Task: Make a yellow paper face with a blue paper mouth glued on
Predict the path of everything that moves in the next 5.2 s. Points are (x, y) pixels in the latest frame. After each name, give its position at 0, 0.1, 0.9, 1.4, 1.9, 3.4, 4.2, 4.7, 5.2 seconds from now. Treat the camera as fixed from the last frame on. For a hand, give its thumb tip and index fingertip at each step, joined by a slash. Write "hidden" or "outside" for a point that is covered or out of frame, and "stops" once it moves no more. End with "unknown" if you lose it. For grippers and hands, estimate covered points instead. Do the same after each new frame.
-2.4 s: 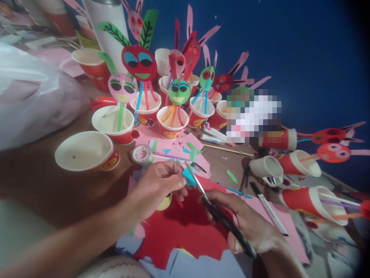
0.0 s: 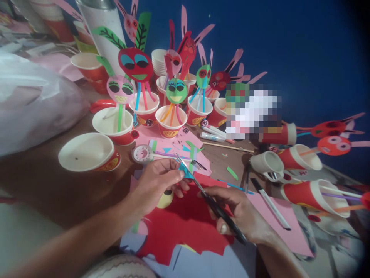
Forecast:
black-handled scissors: (208, 198) (208, 198) (207, 197) (208, 197) (207, 197) (207, 197) (224, 175) (221, 176) (220, 174)
small blue paper piece: (186, 171) (186, 170) (186, 169) (186, 170) (186, 171) (186, 170) (188, 171) (198, 186) (200, 191)
left hand: (188, 174)/(182, 174) (188, 174)/(182, 175) (189, 173)/(182, 177) (189, 175)/(185, 178) (189, 175)/(185, 179) (188, 171)/(183, 179) (190, 172)/(185, 180) (201, 191)/(195, 196) (191, 185)/(193, 189)
right hand: (215, 234)/(197, 199) (215, 234)/(198, 200) (216, 232)/(197, 198) (216, 230)/(198, 199) (214, 230)/(198, 202) (212, 224)/(196, 203) (225, 196)/(209, 180) (202, 194)/(209, 176) (207, 197)/(210, 178)

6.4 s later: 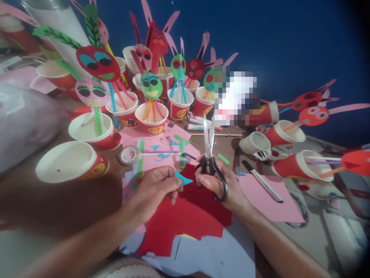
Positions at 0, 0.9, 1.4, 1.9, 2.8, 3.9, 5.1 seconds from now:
black-handled scissors: (209, 158) (205, 165) (193, 182) (192, 188) (196, 188) (198, 187) (198, 186)
small blue paper piece: (183, 178) (181, 176) (164, 160) (166, 163) (167, 166) (168, 162) (169, 162)
left hand: (182, 181)/(178, 187) (189, 184)/(185, 187) (170, 168)/(167, 172) (171, 171)/(168, 177) (172, 174)/(170, 178) (170, 167)/(170, 176) (170, 165)/(168, 173)
right hand: (197, 176)/(199, 165) (186, 185)/(196, 169) (195, 207)/(191, 190) (196, 212)/(186, 193) (199, 213)/(191, 197) (199, 213)/(191, 195) (200, 207)/(192, 192)

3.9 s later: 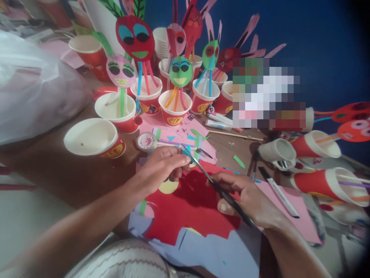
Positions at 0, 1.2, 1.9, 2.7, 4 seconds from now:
left hand: (189, 159)/(187, 168) (190, 157)/(186, 164) (191, 156)/(186, 163) (188, 153)/(182, 159) (189, 152)/(184, 160)
right hand: (214, 210)/(206, 190) (217, 204)/(206, 188) (216, 201)/(208, 190) stops

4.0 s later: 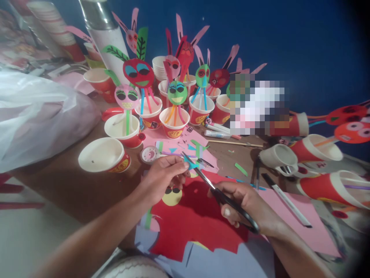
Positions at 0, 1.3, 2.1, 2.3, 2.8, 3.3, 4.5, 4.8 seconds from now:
black-handled scissors: (214, 192) (215, 192) (214, 191) (213, 191) (215, 185) (212, 179) (221, 173) (228, 169)
small blue paper piece: (191, 164) (191, 165) (191, 165) (190, 165) (190, 161) (186, 159) (205, 191) (208, 184)
left hand: (190, 164)/(185, 171) (188, 164)/(185, 170) (188, 164)/(184, 170) (187, 163)/(184, 170) (189, 161)/(185, 167) (185, 159)/(178, 163) (202, 190)/(200, 191) (206, 193)/(204, 197)
right hand: (219, 209)/(212, 204) (219, 210)/(210, 202) (217, 209)/(211, 204) (215, 209)/(212, 205) (212, 202)/(206, 193) (209, 197)/(206, 183) (210, 194)/(215, 179) (213, 188)/(221, 173)

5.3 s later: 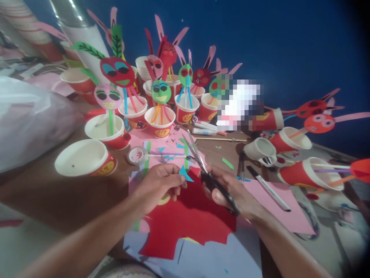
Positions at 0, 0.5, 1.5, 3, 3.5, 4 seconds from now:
black-handled scissors: (207, 175) (210, 192) (207, 192) (206, 190) (205, 188) (205, 187)
small blue paper piece: (185, 175) (179, 167) (180, 168) (177, 166) stops
left hand: (186, 178)/(182, 183) (179, 171)/(172, 177) (180, 173)/(174, 180) (179, 170)/(172, 178) (180, 169)/(174, 177) (175, 165)/(172, 172)
right hand: (207, 193)/(201, 180) (217, 216)/(203, 195) (212, 216)/(202, 200) (209, 213)/(202, 197) (207, 212)/(201, 197) (209, 210)/(201, 195)

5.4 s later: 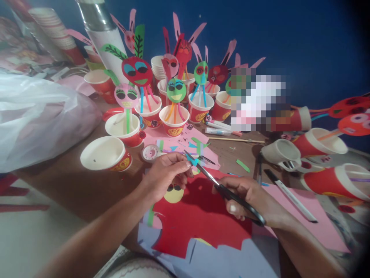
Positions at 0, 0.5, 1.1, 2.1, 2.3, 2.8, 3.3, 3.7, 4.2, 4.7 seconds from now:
black-handled scissors: (220, 188) (219, 187) (218, 186) (223, 180) (231, 177) (226, 171) (220, 174) (224, 169) (234, 190) (229, 196)
small blue paper piece: (193, 161) (193, 161) (193, 161) (188, 157) (188, 162) (209, 190) (210, 191) (195, 174) (174, 185) (162, 195)
left hand: (193, 164)/(188, 168) (193, 163)/(188, 167) (193, 162)/(188, 167) (183, 160)/(181, 166) (185, 165)/(182, 170) (204, 192)/(201, 195) (207, 190)/(203, 195) (193, 173)/(187, 181) (173, 184)/(167, 193) (157, 195)/(153, 208)
right hand: (222, 206)/(214, 196) (221, 203)/(215, 197) (219, 206)/(217, 199) (226, 192)/(218, 178) (231, 186)/(226, 172) (215, 199)/(220, 178) (216, 194)/(216, 181) (221, 186)/(219, 175) (252, 199)/(230, 189) (255, 213)/(238, 198)

